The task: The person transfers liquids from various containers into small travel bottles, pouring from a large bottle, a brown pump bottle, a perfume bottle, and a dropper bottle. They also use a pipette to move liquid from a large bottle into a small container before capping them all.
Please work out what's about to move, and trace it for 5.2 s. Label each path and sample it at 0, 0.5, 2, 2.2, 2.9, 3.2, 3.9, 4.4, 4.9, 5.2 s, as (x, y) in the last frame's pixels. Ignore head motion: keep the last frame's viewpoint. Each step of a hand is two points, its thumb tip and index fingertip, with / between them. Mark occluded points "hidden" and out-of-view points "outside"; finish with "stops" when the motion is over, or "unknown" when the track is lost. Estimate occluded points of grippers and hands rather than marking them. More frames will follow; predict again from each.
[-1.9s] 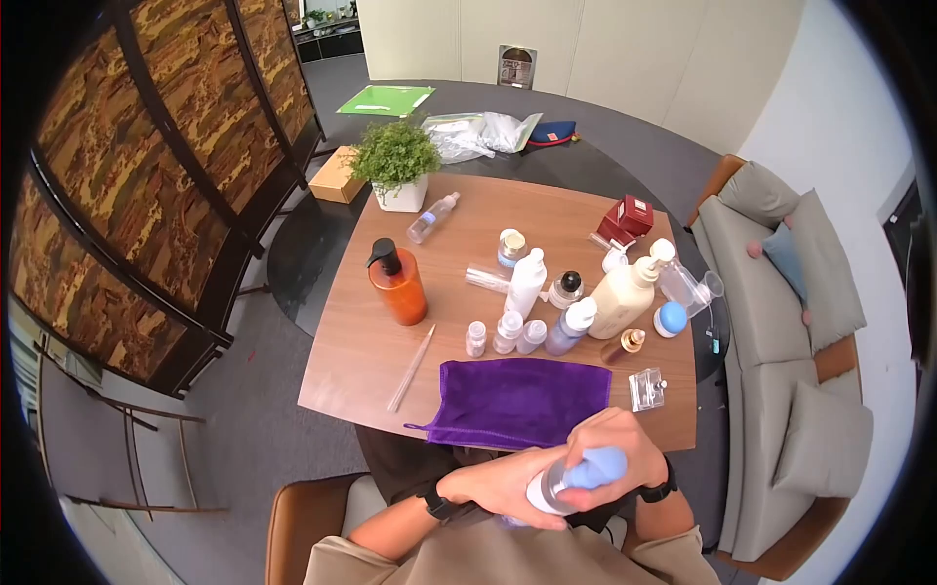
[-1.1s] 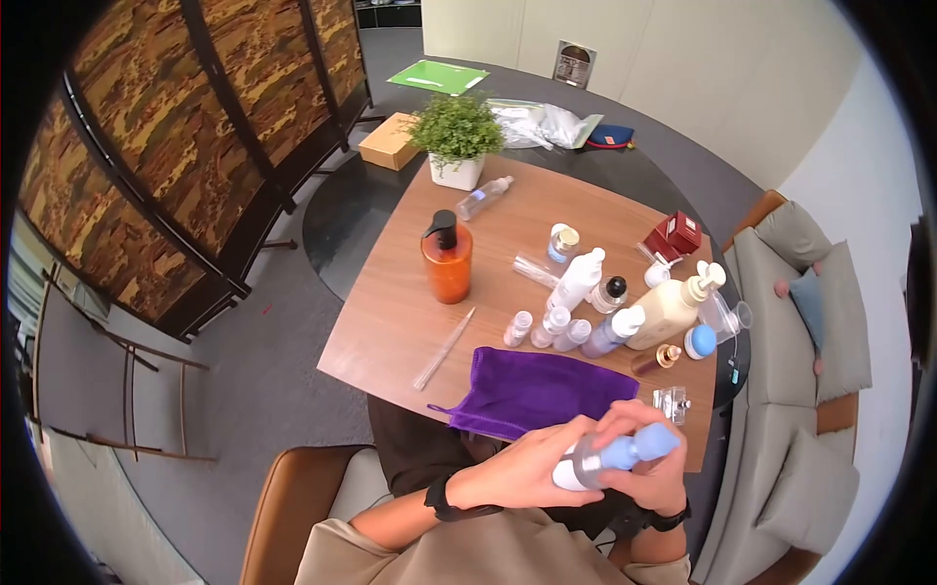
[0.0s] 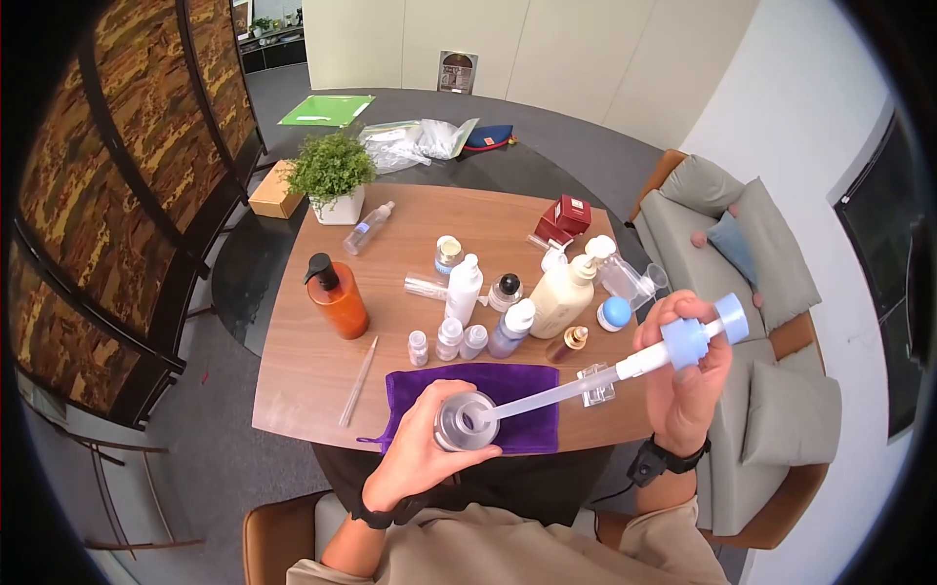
large clear bottle: (466, 421) (423, 415) (423, 406) stops
blue pump head with tube: (676, 345) (490, 395) hidden hidden hidden hidden hidden (576, 342) stops
small clear bottle with pink flower: (417, 348) (417, 348) (398, 364) (387, 394) (395, 436) (402, 434) (376, 426) (370, 429) (361, 424) (358, 423)
small translucent cap: (417, 339) (417, 339) (407, 331) (407, 367) (421, 401) (427, 414) (428, 406) (428, 400) (461, 402) (478, 403)
left hand: (498, 455)/(472, 392) (476, 448)/(420, 380) (392, 387)/(380, 351) (386, 415)/(368, 370) (388, 454)/(388, 409) (377, 457)/(393, 417) (369, 436)/(379, 403) (359, 434)/(362, 409) (352, 424)/(349, 401) (356, 426)/(349, 399)
right hand: (680, 381)/(672, 301) (504, 418)/(502, 390) (391, 351)/(399, 325) (383, 387)/(400, 361) (407, 454)/(414, 410) (419, 467)/(407, 432) (440, 422)/(434, 394) (442, 426)/(424, 409) (476, 413)/(462, 391) (481, 414)/(470, 387)

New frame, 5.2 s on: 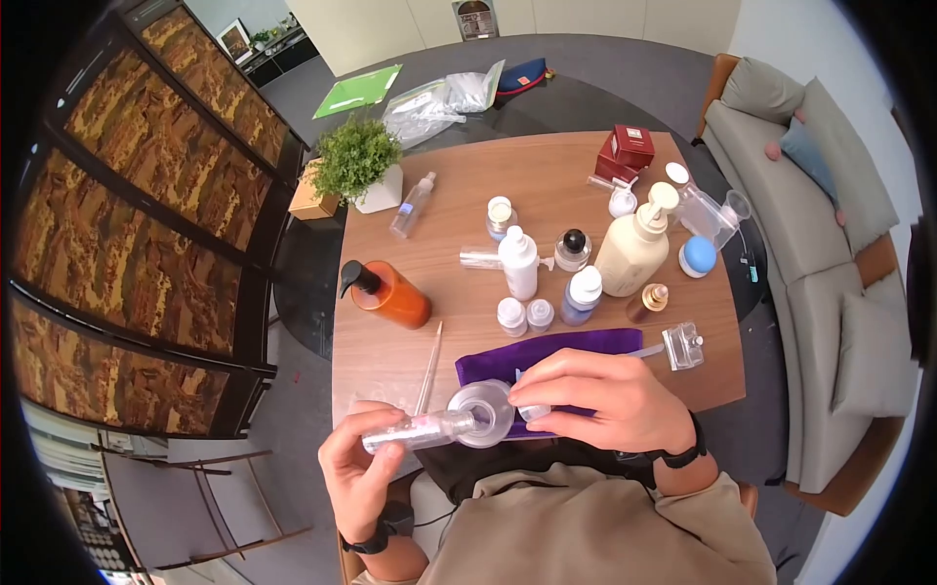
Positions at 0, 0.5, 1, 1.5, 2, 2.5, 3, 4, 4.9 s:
small clear bottle with pink flower: (417, 431) (416, 430) (417, 428) (430, 428) (432, 432) (432, 432) (420, 433) (413, 451) (556, 494)
small translucent cap: (533, 411) (545, 424) (550, 426) (554, 427) (550, 431) (547, 435) (546, 421) (454, 454) (591, 505)
left hand: (406, 446)/(397, 417) (416, 452)/(363, 392) (425, 452)/(355, 399) (445, 460)/(392, 400) (449, 464)/(403, 407) (450, 466)/(406, 408) (431, 462)/(383, 405) (393, 471)/(370, 436) (537, 508)/(522, 480)
right hand: (535, 425)/(517, 401) (545, 435)/(525, 412) (549, 438)/(529, 414) (551, 441)/(537, 421) unknown

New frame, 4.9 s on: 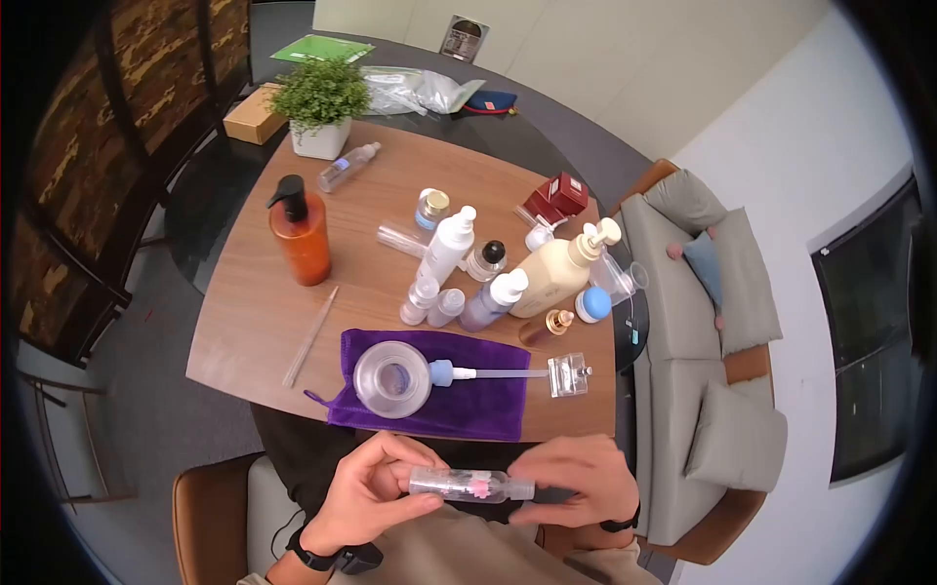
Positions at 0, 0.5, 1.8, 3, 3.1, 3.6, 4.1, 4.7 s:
small clear bottle with pink flower: (461, 486) (467, 463) (549, 391) stops
small clear bottle with label: (419, 301) (419, 301) (419, 301) (358, 431) (419, 491) (390, 508) (361, 471) (314, 393)
small translucent cap: (521, 490) (510, 468) (553, 416) hidden hidden (550, 415) stops
clear ribbed cap: (425, 290) (425, 290) (425, 290) (428, 440) (492, 510) (439, 524) (436, 478) (524, 378)
left hand: (437, 501)/(422, 467) (452, 483)/(445, 451) (399, 318)/(396, 270) (379, 466)/(361, 401) (420, 515)/(410, 458) (406, 534)/(406, 474) (360, 491)/(353, 438) (320, 417)/(298, 373)
right hand: (505, 512)/(511, 473) (499, 482)/(509, 459) (537, 420)/(561, 418) (500, 458)/(545, 379) (435, 526)/(474, 440) (440, 550)/(430, 504) (422, 508)/(406, 451) (505, 415)/(498, 394)

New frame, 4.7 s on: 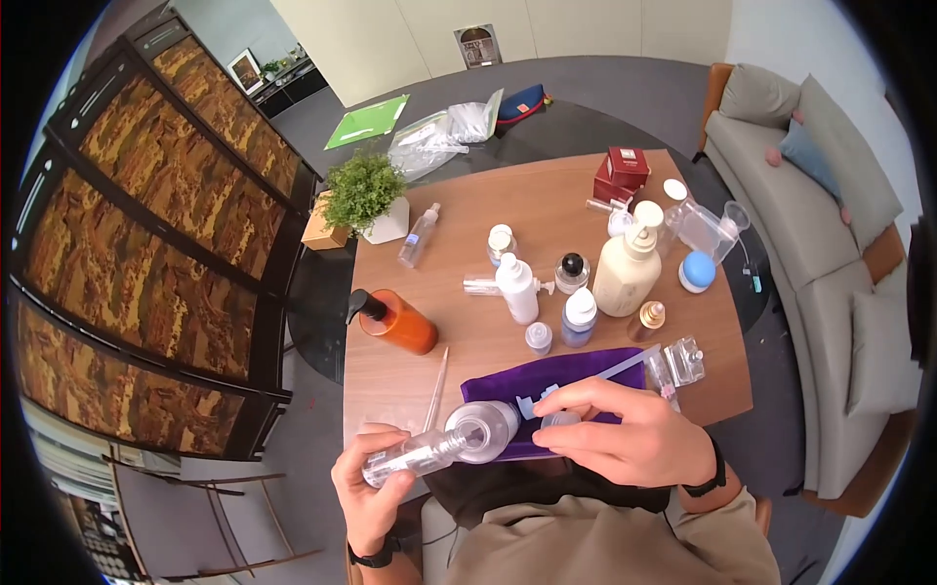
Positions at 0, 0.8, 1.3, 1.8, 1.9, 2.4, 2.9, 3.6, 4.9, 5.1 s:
small clear bottle with label: (413, 455) (404, 449) (411, 447) (423, 445) (423, 445) (423, 446) (424, 448) (415, 453) (514, 522) (547, 515)
clear ribbed cap: (559, 423) (578, 435) (590, 442) (594, 442) (593, 442) (591, 443) (589, 444) (587, 438) (545, 522) (582, 511)
left hand: (417, 473)/(401, 441) (417, 468)/(359, 420) (430, 470)/(343, 406) (439, 471)/(359, 408) (438, 472)/(360, 407) (441, 475)/(366, 410) (441, 478)/(365, 411) (436, 485)/(359, 414) (512, 540)/(510, 500) (538, 536)/(553, 504)
right hand: (565, 450)/(539, 439) (588, 459)/(577, 434) (590, 458)/(578, 433) (592, 459)/(580, 431) (591, 459)/(579, 432) (588, 462)/(577, 433) (586, 465)/(576, 435) (584, 459)/(573, 430) (553, 533)/(544, 519) (568, 527)/(567, 471)

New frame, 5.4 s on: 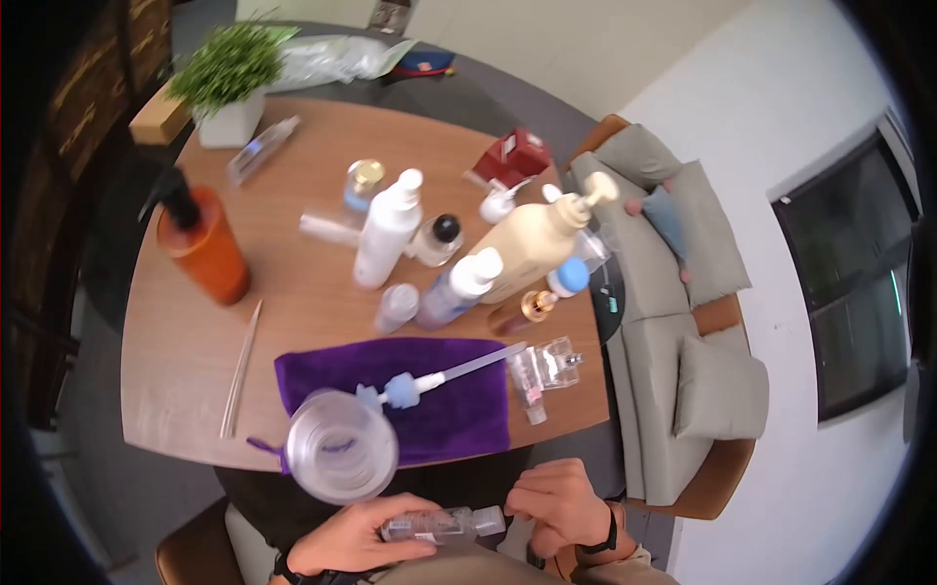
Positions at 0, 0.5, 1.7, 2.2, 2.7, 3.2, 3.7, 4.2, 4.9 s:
small clear bottle with label: (435, 525) (439, 509) (435, 515) (356, 500) (320, 495) (331, 522) (428, 559) (597, 353) (560, 316)
clear ribbed cap: (488, 521) hidden hidden (368, 499) (326, 489) (336, 518) (444, 554) (637, 332) (570, 298)
left hand: (433, 551)/(443, 515) (435, 534)/(445, 502) (426, 552)/(432, 484) (374, 524)/(374, 498) (335, 519)/(332, 497) (348, 548)/(349, 521) (438, 584)/(440, 546) (382, 551)/(384, 519) (340, 528)/(342, 498)
right hand: (504, 535)/(496, 504) (489, 520)/(487, 481) (458, 525)/(459, 506) (437, 502)/(438, 487) (412, 509)/(414, 496) (442, 519)/(433, 499) (453, 576)/(439, 556) (629, 350)/(634, 334) (585, 317)/(601, 302)

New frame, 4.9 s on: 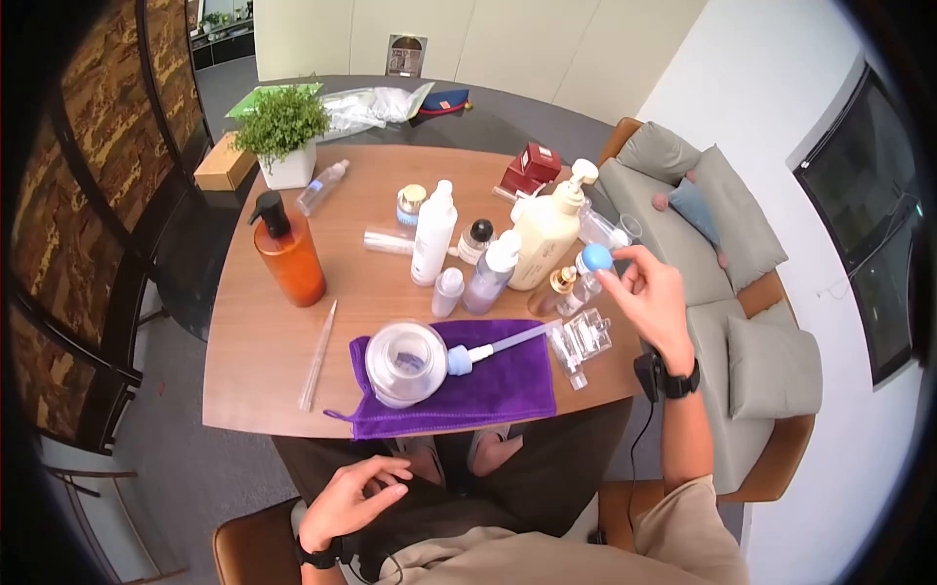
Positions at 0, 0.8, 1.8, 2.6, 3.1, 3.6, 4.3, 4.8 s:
small frosted bottle: (447, 291) (464, 294) (448, 500) (361, 471) (319, 399) (312, 379) (322, 353) (352, 341)
frosted bottle cap: (451, 279) hidden (466, 491) (515, 463) (544, 444) (553, 437) (553, 433) (559, 431)
left hand: (403, 491)/(406, 464) (417, 490)/(423, 464) (457, 523)/(453, 476) (371, 487)/(365, 434) (356, 418)/(305, 374) (353, 398)/(301, 343) (367, 371)/(286, 284) (387, 358)/(341, 238)
right hand: (601, 281)/(613, 268) (482, 288)/(486, 267) (464, 518)/(467, 466) (526, 477)/(518, 450) (544, 458)/(542, 431) (551, 454)/(552, 426) (554, 446)/(551, 419) (560, 443)/(559, 415)

